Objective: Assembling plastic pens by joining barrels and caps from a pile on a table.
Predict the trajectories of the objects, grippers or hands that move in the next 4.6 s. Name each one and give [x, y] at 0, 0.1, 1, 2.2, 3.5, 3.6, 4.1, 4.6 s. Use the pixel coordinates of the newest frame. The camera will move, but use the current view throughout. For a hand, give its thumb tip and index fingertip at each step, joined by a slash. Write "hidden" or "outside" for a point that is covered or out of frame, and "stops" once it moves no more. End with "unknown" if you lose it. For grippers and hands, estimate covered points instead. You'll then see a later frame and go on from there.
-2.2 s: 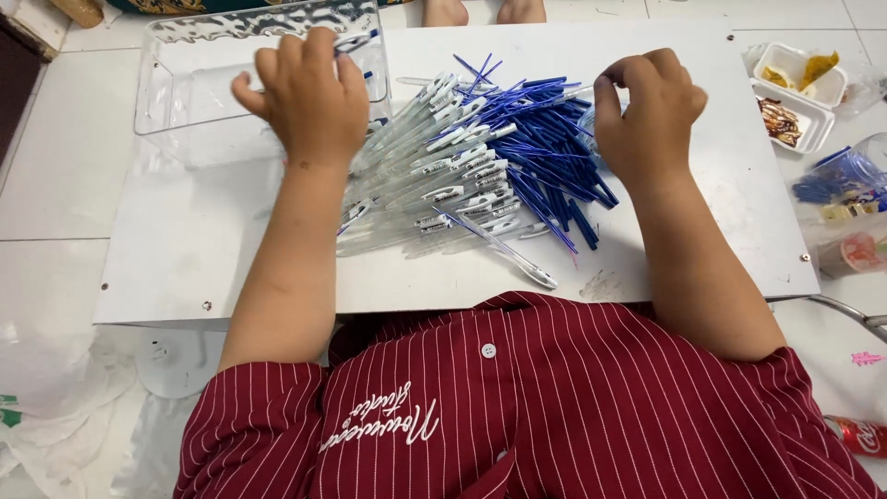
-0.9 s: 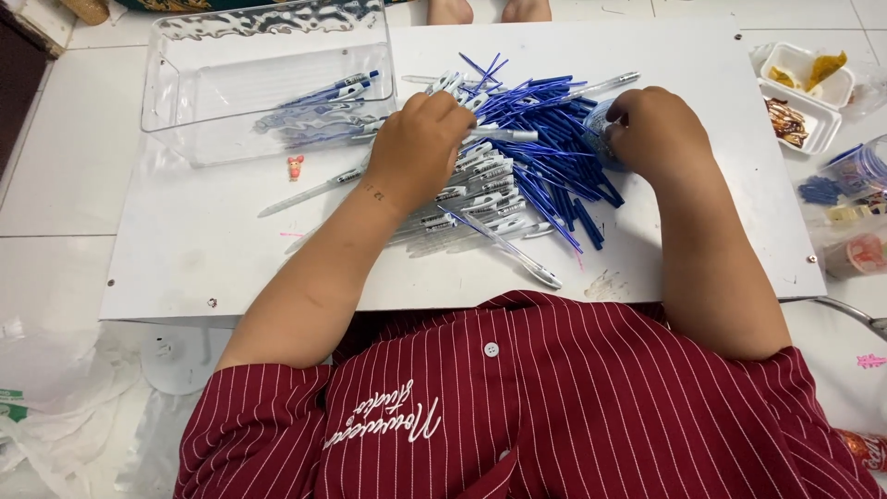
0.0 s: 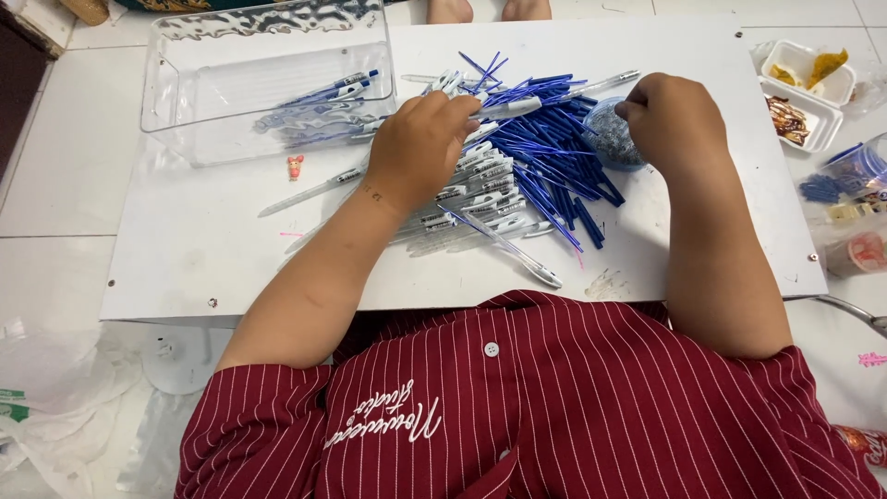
clear pen barrel with white clip: [488, 114] [488, 114] [487, 114] [500, 120] [473, 86] [473, 86] [489, 102] [491, 103]
left hand: [466, 124]/[476, 109] [467, 125]/[474, 108] [466, 126]/[477, 105] [474, 130]/[500, 106] [454, 107]/[463, 83] [455, 106]/[462, 83] [463, 119]/[480, 98] [470, 120]/[481, 99]
right hand: [626, 109]/[635, 110] [630, 104]/[637, 106] [629, 125]/[623, 119] [556, 118]/[545, 101] [625, 61]/[614, 62] [652, 52]/[640, 51] [625, 62]/[614, 63] [577, 111]/[577, 96]

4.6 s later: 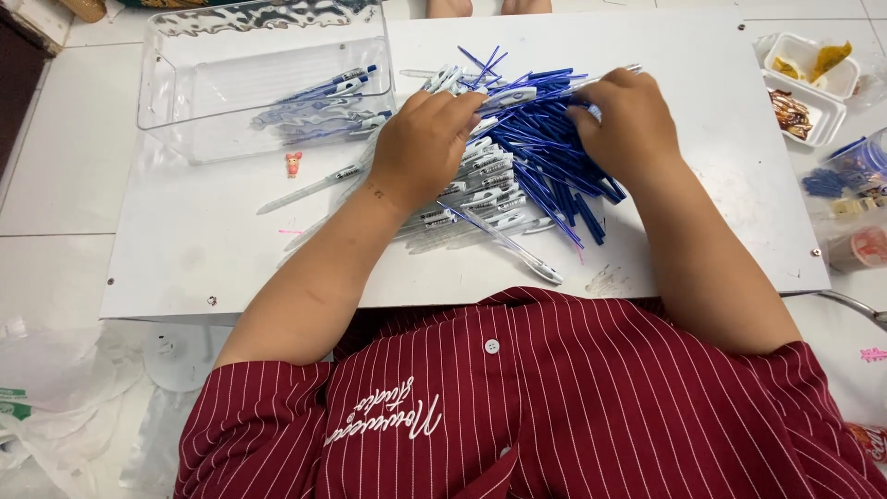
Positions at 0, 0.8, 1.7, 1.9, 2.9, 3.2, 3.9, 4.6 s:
clear pen barrel with white clip: [492, 101] [482, 84] [495, 102] [502, 116] [494, 87] [344, 43] hidden hidden
dark blue pen plunger: [568, 100] [570, 69] [559, 91] [546, 114] hidden hidden hidden hidden
left hand: [471, 119]/[482, 98] [454, 117]/[472, 85] [468, 120]/[488, 91] [475, 133]/[496, 107] [456, 98]/[486, 73] [326, 50]/[332, 39] [426, 86]/[411, 75] [443, 92]/[439, 88]
right hand: [579, 110]/[579, 95] [603, 76]/[595, 68] [589, 83]/[580, 86] [557, 112]/[552, 116] [589, 87]/[591, 54] [630, 62]/[609, 59] [635, 66]/[632, 62] [625, 127]/[634, 115]

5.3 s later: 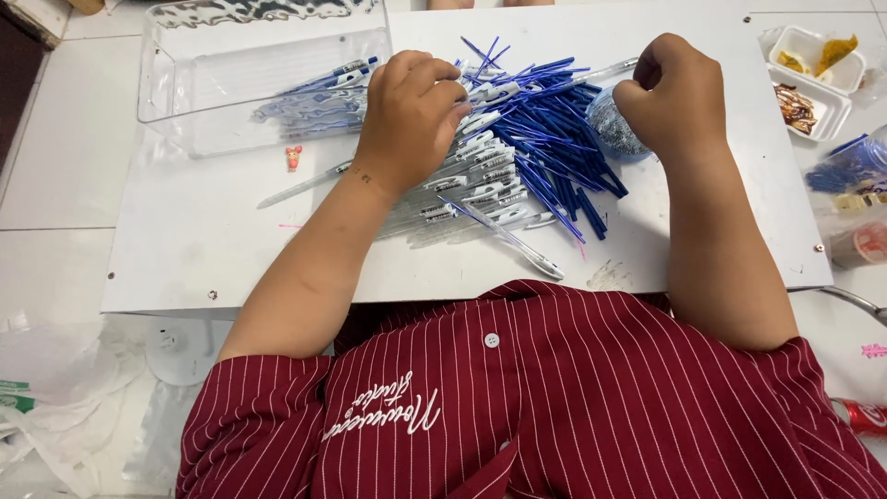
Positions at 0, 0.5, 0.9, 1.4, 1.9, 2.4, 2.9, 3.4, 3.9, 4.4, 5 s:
clear pen barrel with white clip: [477, 97] [487, 105] [494, 117] [495, 93] [479, 85] [479, 87] [485, 89] [488, 89] [494, 99] [501, 119] [504, 125]
thin blue ink refill: hidden hidden hidden hidden [543, 89] [571, 67] [543, 84] hidden hidden hidden hidden
dark blue pen plunger: hidden hidden hidden hidden hidden hidden hidden hidden [546, 93] [541, 113] hidden
left hand: [464, 106]/[464, 101] [475, 108]/[479, 103] [481, 117]/[484, 113] [477, 116]/[488, 80] [463, 103]/[475, 75] [466, 104]/[480, 75] [475, 108]/[480, 77] [476, 110]/[484, 80] [478, 115]/[489, 84] [476, 135]/[495, 102] [485, 142]/[505, 110]
right hand: [638, 88]/[640, 78] [580, 87]/[587, 84] [549, 118]/[553, 109] [555, 136]/[555, 122] [589, 87]/[575, 84] [632, 49]/[620, 54] [565, 96]/[567, 83] [570, 113]/[569, 109] [568, 98]/[559, 91] [555, 111]/[546, 112] [545, 126]/[541, 112]

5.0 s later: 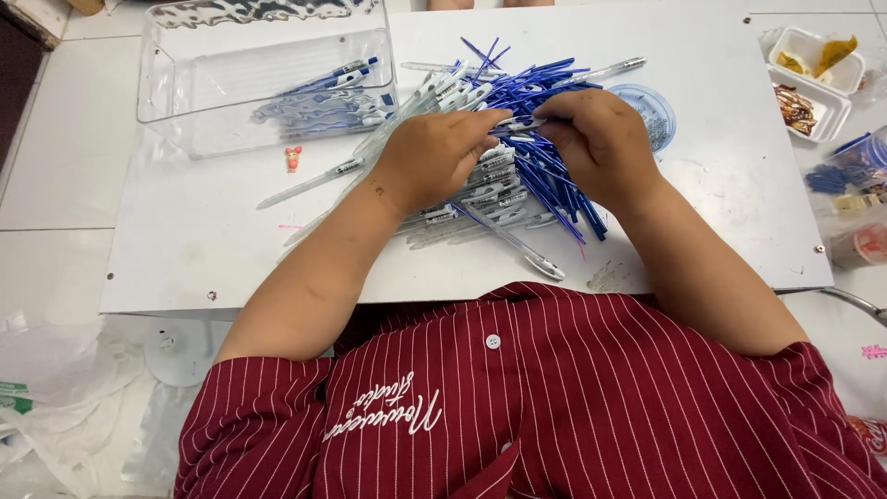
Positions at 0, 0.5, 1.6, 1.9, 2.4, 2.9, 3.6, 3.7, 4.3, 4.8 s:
clear pen barrel with white clip: hidden hidden hidden hidden hidden [455, 104] [506, 101] [507, 103] [510, 118] [491, 87]
left hand: [485, 143]/[506, 111] [492, 142]/[503, 114] [375, 45]/[359, 91] [437, 84]/[422, 62] [439, 112]/[435, 112] [446, 109]/[443, 105] [468, 113]/[495, 90] [464, 117]/[498, 93] [477, 125]/[507, 105] [469, 109]/[485, 71]
right hand: [546, 127]/[542, 114] [556, 115]/[561, 122] [591, 75]/[596, 82] [588, 75]/[597, 82] [619, 127]/[632, 122] [628, 112]/[628, 110] [566, 98]/[562, 91] [565, 99]/[562, 90] [554, 110]/[543, 90] [540, 150]/[532, 134]

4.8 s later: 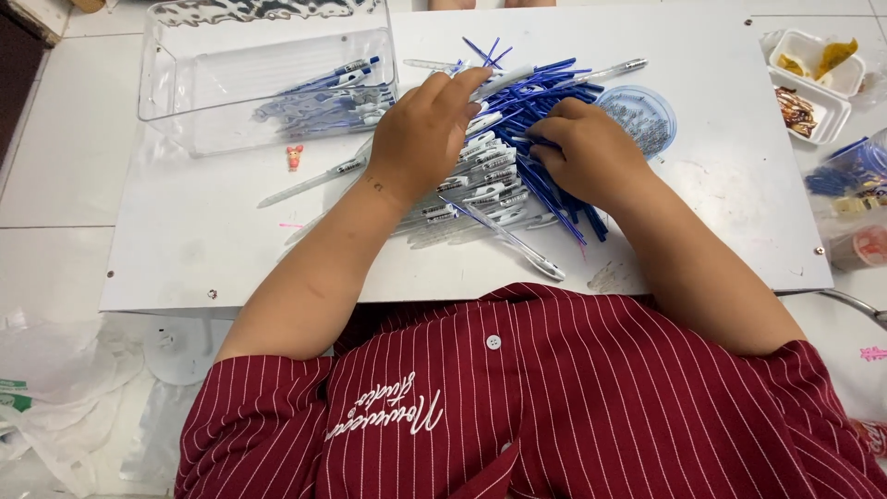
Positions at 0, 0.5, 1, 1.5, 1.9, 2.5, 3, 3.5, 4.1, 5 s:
clear pen barrel with white clip: [491, 87] [492, 91] [485, 82] [483, 82] [494, 95] [486, 86] [495, 92] [497, 91] [491, 85] [498, 109]
dark blue pen plunger: hidden hidden hidden hidden hidden hidden hidden [551, 97] [565, 74] [555, 98]
left hand: [469, 109]/[485, 72] [469, 113]/[484, 84] [466, 104]/[479, 73] [461, 107]/[478, 71] [467, 115]/[487, 84] [475, 106]/[465, 47] [473, 113]/[487, 83] [476, 112]/[488, 86] [473, 107]/[485, 76] [475, 125]/[490, 99]
right hand: [540, 150]/[531, 135] [551, 146]/[544, 139] [598, 78]/[592, 74] [617, 60]/[607, 65] [604, 69]/[592, 75] [562, 94]/[600, 16] [550, 125]/[553, 104] [569, 108]/[565, 101] [602, 75]/[595, 73] [580, 97]/[577, 94]

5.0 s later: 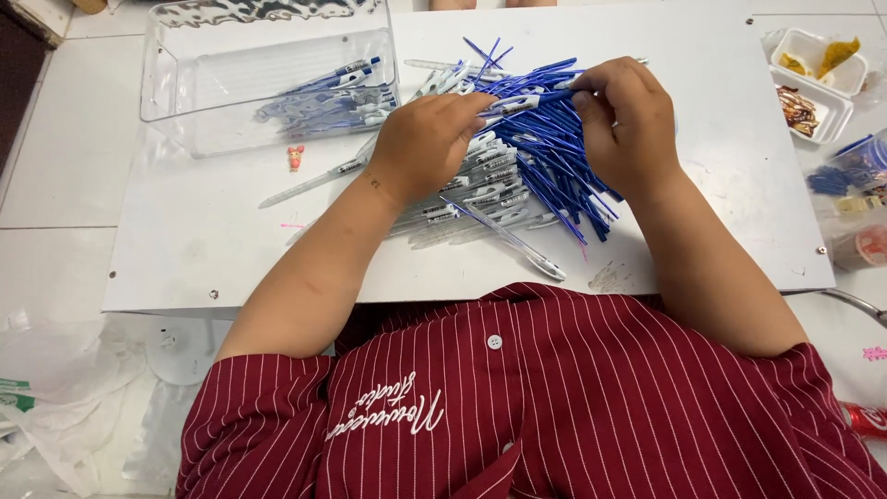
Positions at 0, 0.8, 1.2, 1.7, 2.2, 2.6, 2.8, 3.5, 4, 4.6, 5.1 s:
clear pen barrel with white clip: [499, 107] [504, 104] [510, 119] [514, 115] [512, 106] [514, 116] [514, 112] hidden hidden hidden hidden
clear pen barrel with white clip: hidden hidden hidden hidden hidden hidden hidden hidden hidden [448, 108] [477, 103]
left hand: [476, 123]/[490, 96] [480, 119]/[493, 96] [489, 133]/[500, 112] [490, 130]/[506, 107] [487, 124]/[504, 95] [489, 130]/[505, 108] [490, 125]/[504, 102] [373, 42]/[353, 100] [436, 108]/[424, 95] [437, 111]/[429, 116] [463, 101]/[469, 90]
right hand: [581, 95]/[578, 92] [583, 87]/[586, 105] [556, 118]/[558, 123] [558, 101]/[553, 123] [575, 111]/[573, 87] [564, 109]/[563, 115] [563, 104]/[560, 115] [603, 58]/[604, 95] [632, 61]/[639, 70] [627, 128]/[634, 121] [633, 123]/[627, 122]

